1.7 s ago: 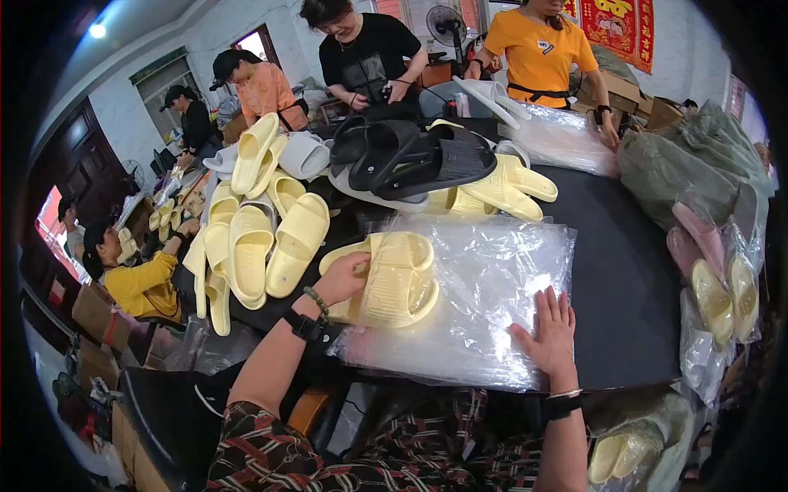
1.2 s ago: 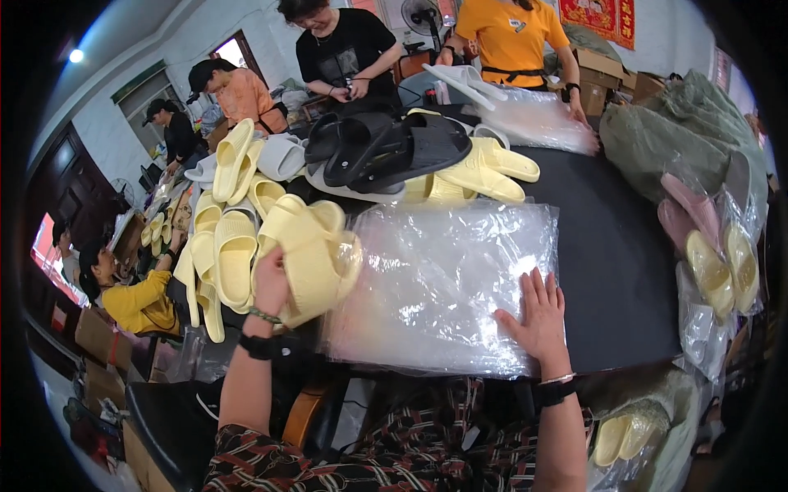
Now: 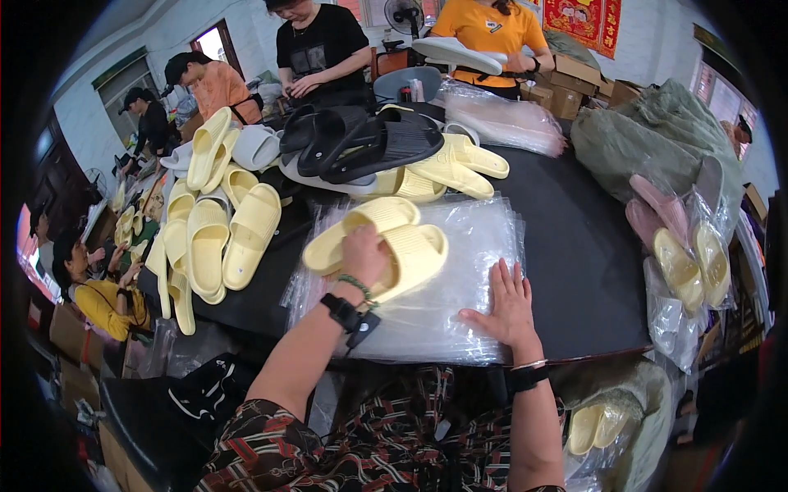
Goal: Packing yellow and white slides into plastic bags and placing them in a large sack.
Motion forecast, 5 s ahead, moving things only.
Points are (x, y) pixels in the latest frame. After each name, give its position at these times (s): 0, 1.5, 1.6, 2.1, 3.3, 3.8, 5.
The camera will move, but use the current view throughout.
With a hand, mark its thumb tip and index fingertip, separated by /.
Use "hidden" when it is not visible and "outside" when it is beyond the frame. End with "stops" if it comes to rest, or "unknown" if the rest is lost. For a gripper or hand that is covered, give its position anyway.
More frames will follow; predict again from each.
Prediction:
pair of yellow slides: (377, 248) (454, 248) (448, 247) (343, 260) (295, 111) (291, 115) (291, 115)
left hand: (384, 242)/(376, 238) (454, 238)/(449, 236) (449, 239)/(444, 235) (325, 255)/(322, 252) (292, 142)/(289, 121) (419, 328)/(408, 288) (397, 318)/(399, 286)
right hand: (460, 316)/(502, 267) (492, 293)/(505, 265) (492, 293)/(505, 266) (493, 291)/(507, 265) (484, 298)/(502, 271) (484, 297)/(501, 270) (615, 427)/(633, 434)

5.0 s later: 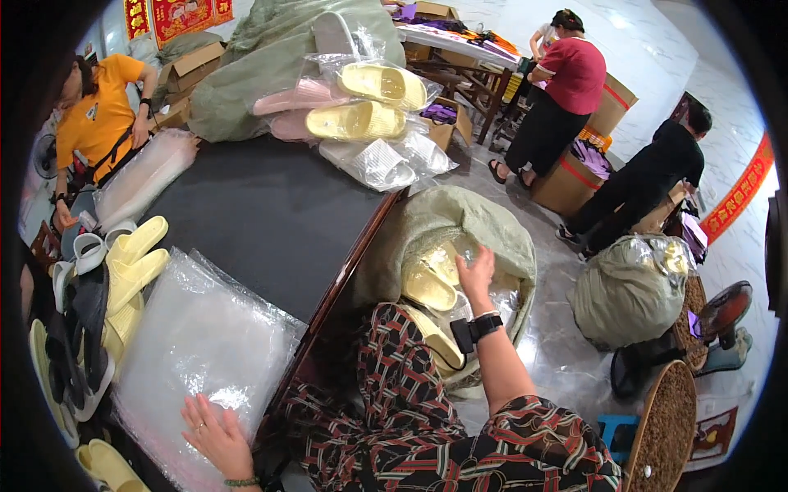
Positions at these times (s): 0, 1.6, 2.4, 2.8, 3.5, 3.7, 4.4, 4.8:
pair of yellow slides: (437, 276) outside (179, 350) (159, 398) (181, 425) (184, 420) (209, 399) (197, 404)
clear plastic bag: (446, 273) hidden (190, 353) (159, 395) (197, 447) (201, 444) (216, 425) (203, 429)
left hand: (222, 416)/(195, 398) (227, 412)/(198, 394) (240, 394)/(220, 382) (269, 356)/(273, 346) (210, 430)/(218, 409) (228, 415)/(213, 406) (234, 437)/(230, 422) (213, 419)/(213, 401)
right hand: (449, 260)/(470, 245) (195, 112)/(138, 102) (151, 423)/(138, 381) (115, 443)/(112, 448) (178, 300)/(174, 286) (191, 307)/(204, 286) (255, 336)/(243, 306) (236, 320)/(247, 316)

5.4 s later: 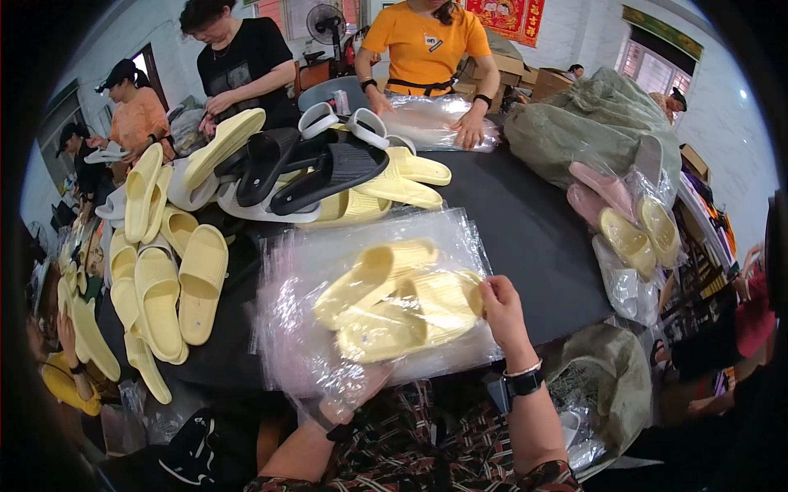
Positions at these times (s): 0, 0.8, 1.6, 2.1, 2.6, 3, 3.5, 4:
pair of yellow slides: (394, 301) (400, 294) (394, 292) (390, 292) (401, 283) (399, 282) (399, 291) (407, 290)
clear plastic bag: (376, 317) (398, 306) (435, 310) (401, 299) (433, 298) (436, 300) (470, 316) (471, 314)
left hand: (389, 360)/(392, 341) (393, 361)/(384, 339) (370, 355)/(363, 342) (324, 355)/(332, 341) (264, 293)/(269, 275) (297, 294)/(307, 269) (363, 284)/(376, 262) (385, 287)/(393, 279)
right hand: (479, 285)/(479, 288) (476, 302)/(478, 300) (454, 276)/(462, 265) unknown

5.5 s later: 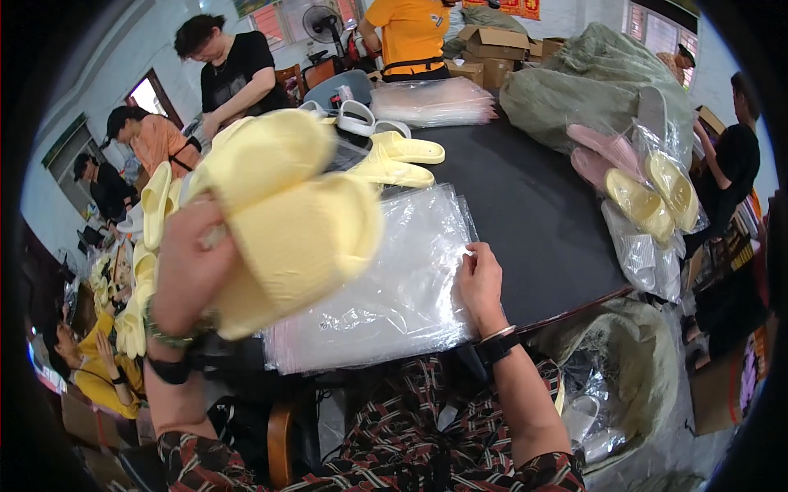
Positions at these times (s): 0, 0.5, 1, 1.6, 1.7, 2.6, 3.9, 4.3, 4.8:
pair of yellow slides: (283, 221) (413, 292) (305, 294) (392, 240) (396, 249) (378, 262) (263, 141) stops
left hand: (237, 227)/(244, 204) (413, 281)/(402, 281) (299, 285)/(290, 288) (391, 225)/(377, 228) (400, 235)/(387, 239) (378, 255)/(365, 258) (337, 263)/(324, 222) (396, 329)/(389, 295) (398, 331)/(392, 296)
right hand: (466, 258)/(471, 247) (468, 255)/(467, 249) (463, 255)/(467, 248) (466, 253)/(471, 247) (465, 254)/(470, 247) (468, 255)/(472, 249) (466, 258)/(470, 254) (463, 257)/(468, 253) (427, 270)/(434, 238)

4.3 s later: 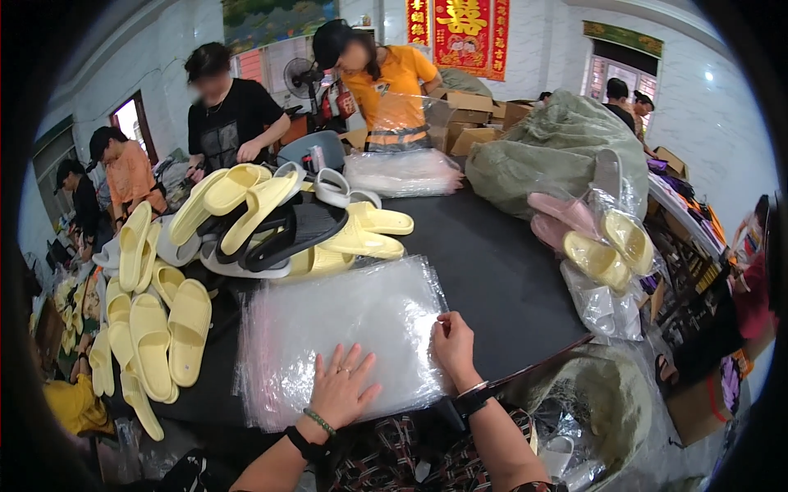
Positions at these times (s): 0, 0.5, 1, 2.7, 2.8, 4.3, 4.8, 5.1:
pair of yellow slides: hidden (541, 443) (541, 443) (524, 453) (524, 453) (392, 325) stops
clear plastic bag: hidden hidden (539, 453) (528, 452) (528, 453) (399, 334) stops
left hand: (378, 389)/(370, 358) (380, 391)/(373, 360) (369, 390)/(363, 359) (364, 384)/(360, 354) (363, 384)/(359, 355) (380, 392)/(377, 367) stops
right hand: (438, 323)/(442, 320) (408, 336)/(416, 308) (397, 370)/(408, 341) (524, 455)/(529, 454) (524, 457)/(528, 455) (421, 386)/(422, 359) (442, 376)/(438, 388) (427, 364)/(420, 367)

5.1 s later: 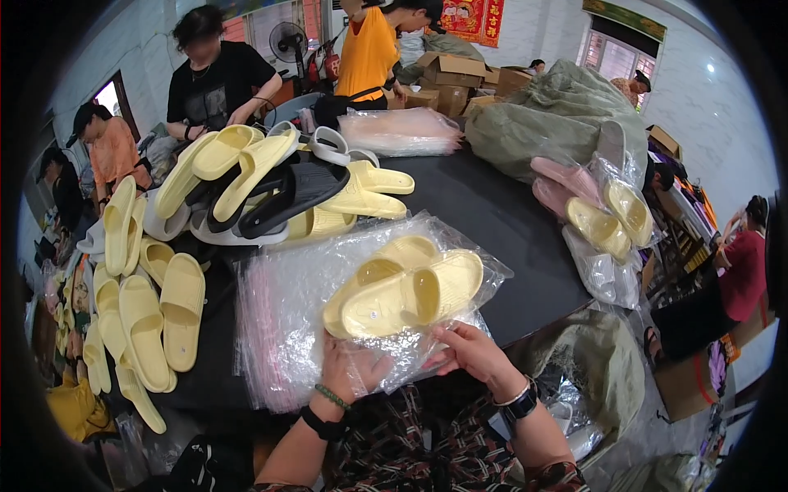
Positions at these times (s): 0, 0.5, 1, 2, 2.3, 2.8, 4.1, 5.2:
pair of yellow slides: (403, 288) (358, 240) (353, 293) (350, 292) (359, 287) (349, 300) stops
clear plastic bag: (409, 301) (367, 256) (360, 309) (353, 307) (365, 304) (361, 306) (352, 312) (352, 315)
left hand: (392, 359)/(385, 333) (392, 358)/(381, 329) (391, 359)/(384, 330) (388, 360)/(380, 332) (372, 358)/(370, 335) (260, 355)/(255, 355) (295, 369)/(258, 332) (288, 375)/(256, 343)
right hand: (438, 330)/(429, 333) (403, 289)/(387, 279) (423, 339)/(420, 343) (450, 293)/(448, 292) (461, 297)/(459, 292) (466, 289)/(469, 286) (457, 300)/(466, 292) (462, 301)/(473, 297)

